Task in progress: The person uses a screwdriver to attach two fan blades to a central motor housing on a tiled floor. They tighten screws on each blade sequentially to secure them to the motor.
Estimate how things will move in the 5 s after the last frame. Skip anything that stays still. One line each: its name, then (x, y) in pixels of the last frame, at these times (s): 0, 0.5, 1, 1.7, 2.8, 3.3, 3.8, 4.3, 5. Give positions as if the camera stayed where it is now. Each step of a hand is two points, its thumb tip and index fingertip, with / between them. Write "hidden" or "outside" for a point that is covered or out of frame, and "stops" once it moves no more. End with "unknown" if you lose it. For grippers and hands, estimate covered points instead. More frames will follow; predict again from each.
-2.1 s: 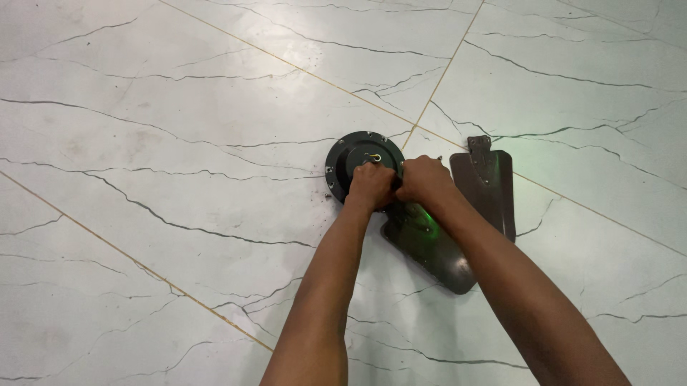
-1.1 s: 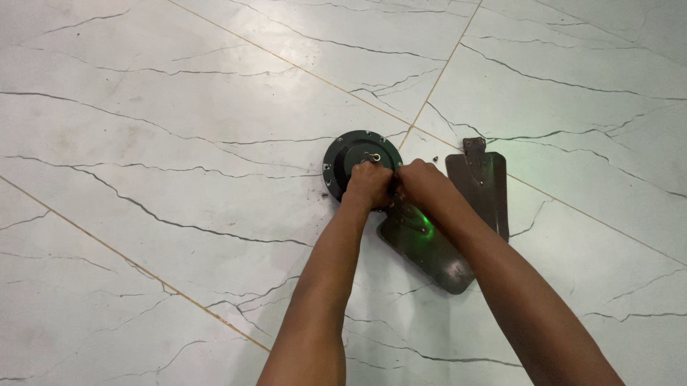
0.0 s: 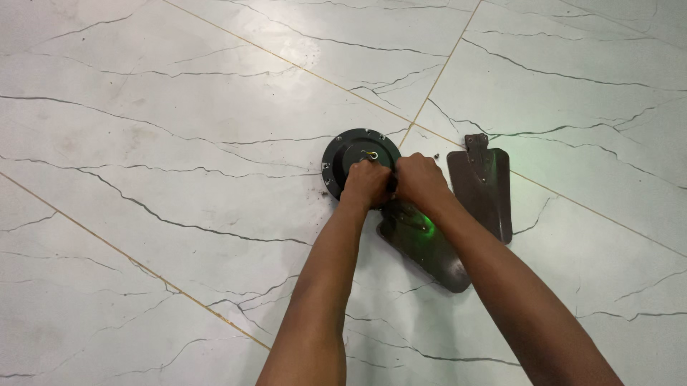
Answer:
left hand: (391, 193)/(382, 183) (386, 189)/(382, 183) (387, 193)/(380, 184) (386, 193)/(388, 184) (383, 186)/(381, 180) (387, 189)/(383, 181) (385, 192)/(381, 183) (378, 186)/(376, 183) (375, 199)/(374, 184)
right hand: (402, 186)/(407, 176) (400, 180)/(402, 178) (397, 188)/(401, 179) (400, 189)/(408, 177) (393, 191)/(395, 182) (389, 180)/(398, 176) (390, 190)/(400, 176) (388, 191)/(393, 180) (391, 194)/(392, 185)

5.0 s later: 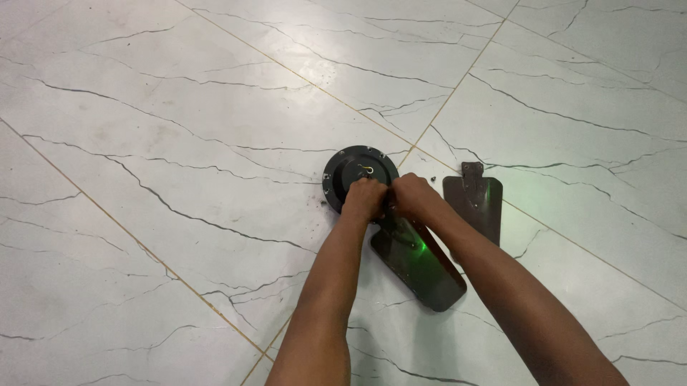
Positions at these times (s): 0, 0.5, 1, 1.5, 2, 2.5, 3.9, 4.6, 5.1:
right hand: (396, 209)/(398, 200) (403, 210)/(401, 209) (399, 218)/(403, 212) (397, 198)/(404, 204) (395, 199)/(402, 195) (400, 195)/(398, 188) (405, 209)/(402, 202) (390, 217)/(389, 201) (392, 205)/(401, 196)

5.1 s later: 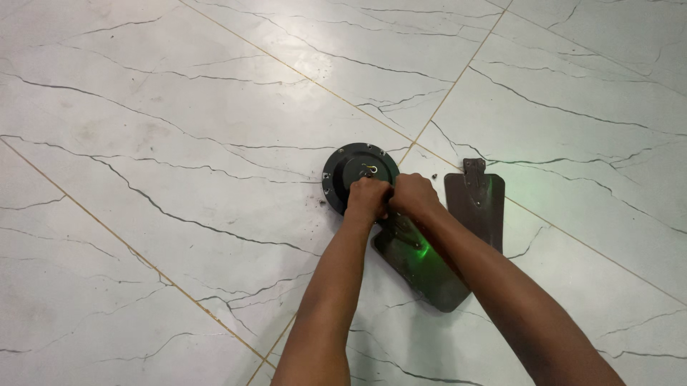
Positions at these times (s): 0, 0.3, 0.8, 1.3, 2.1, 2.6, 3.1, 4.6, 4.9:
small red-capped screwdriver: hidden hidden hidden (400, 188) (400, 202) (389, 213) (387, 213) hidden hidden
left hand: (383, 213)/(387, 199) (385, 208)/(382, 197) (378, 207)/(378, 198) (367, 201)/(360, 193) (361, 189)/(336, 149) (366, 209)/(337, 153) (367, 208)/(337, 154) (368, 212)/(336, 158) (370, 211)/(331, 161)
right hand: (393, 205)/(402, 195) (388, 209)/(393, 199) (394, 208)/(401, 202) (405, 193)/(412, 187) (388, 222)/(408, 201) (381, 221)/(392, 214) (380, 220)/(394, 217) (432, 187)/(432, 176) (430, 195)/(428, 187)

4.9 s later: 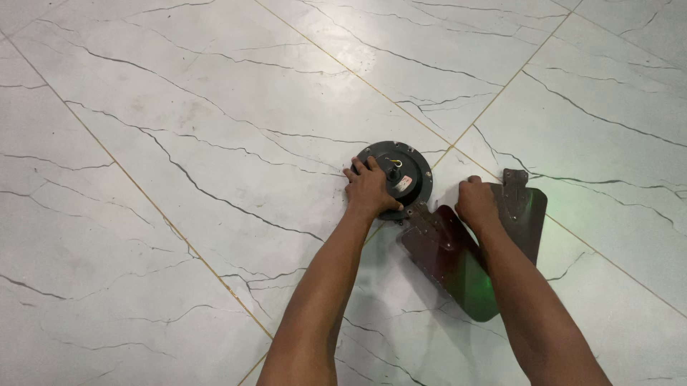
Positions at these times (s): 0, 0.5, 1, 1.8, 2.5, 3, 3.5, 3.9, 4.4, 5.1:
dark brown fan blade: (451, 265) (466, 242) (458, 259) (464, 250) (486, 240) (488, 233) stops
left hand: (400, 211)/(366, 157) (407, 206)/(362, 160) (401, 208)/(367, 153) (409, 206)/(365, 157) (413, 208)/(380, 152) stops
right hand: (464, 201)/(463, 193) (473, 200)/(469, 193) (464, 215)/(468, 213) (431, 202)/(425, 197) (429, 205)/(422, 203) (432, 204)/(427, 200) (435, 200)/(431, 194) (428, 195)/(428, 194) (429, 202)/(426, 198) (433, 207)/(423, 199)

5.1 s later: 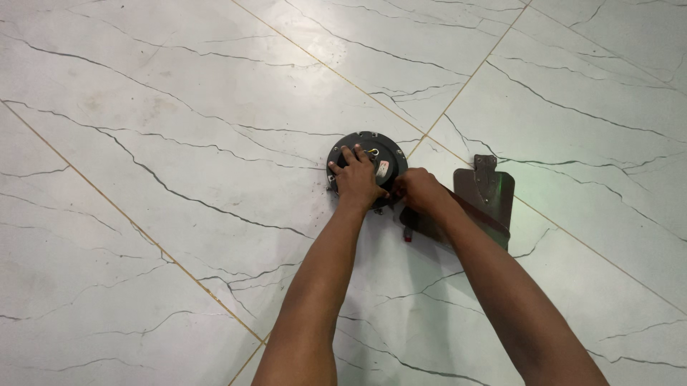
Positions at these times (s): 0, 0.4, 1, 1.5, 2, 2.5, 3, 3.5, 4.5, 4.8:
dark brown fan blade: (458, 220) (457, 220) (457, 220) (457, 220) (457, 220) (459, 218) (460, 180) (462, 189) (459, 205) (459, 205)
small red-capped screwdriver: (408, 234) (408, 234) (408, 234) (408, 234) (408, 234) (408, 234) (408, 234) (411, 207) (425, 163) (423, 164)
left hand: (388, 196)/(353, 145) (388, 197)/(353, 145) (389, 197)/(353, 146) (388, 198)/(354, 145) (387, 199)/(355, 146) (390, 196)/(354, 145) (396, 187)/(362, 155) (395, 188)/(349, 148) stops
right hand: (405, 197)/(395, 190) (402, 194)/(396, 190) (394, 193)/(403, 186) (396, 194)/(399, 187) (398, 195)/(399, 191) (395, 197)/(403, 184) (407, 222)/(428, 232) (418, 243)/(424, 240) (422, 156)/(425, 152) (418, 158)/(421, 153)

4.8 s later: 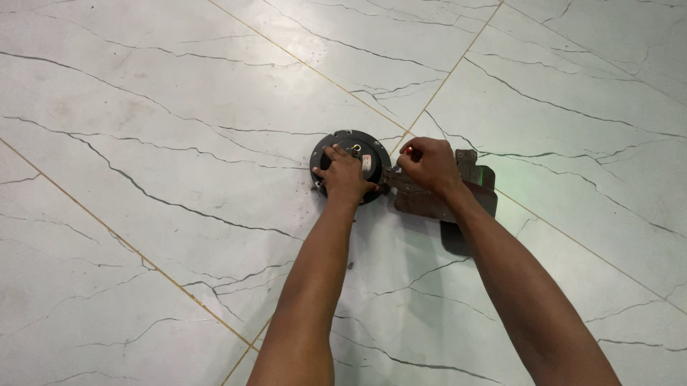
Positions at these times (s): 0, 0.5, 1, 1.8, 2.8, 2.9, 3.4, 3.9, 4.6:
dark brown fan blade: (443, 198) (443, 198) (443, 198) (443, 198) (443, 198) (443, 198) (443, 198) (436, 218) (431, 222)
small red-capped screwdriver: (403, 161) (399, 166) (396, 167) (394, 170) (391, 167) (389, 167) (393, 173) hidden hidden
left hand: (377, 190)/(334, 147) (377, 191)/(333, 147) (374, 192)/(336, 147) (374, 191)/(336, 148) (374, 192)/(335, 150) (374, 190)/(335, 148) (372, 193)/(336, 148) (370, 194)/(334, 144) (361, 194)/(325, 140)
right hand: (401, 155)/(404, 151) (387, 163)/(400, 158) (392, 170)/(397, 160) (387, 172)/(396, 163) (385, 165)/(386, 148) (387, 163)/(396, 163) (395, 172)/(405, 165) (383, 185)/(384, 167) (385, 174)/(377, 171)

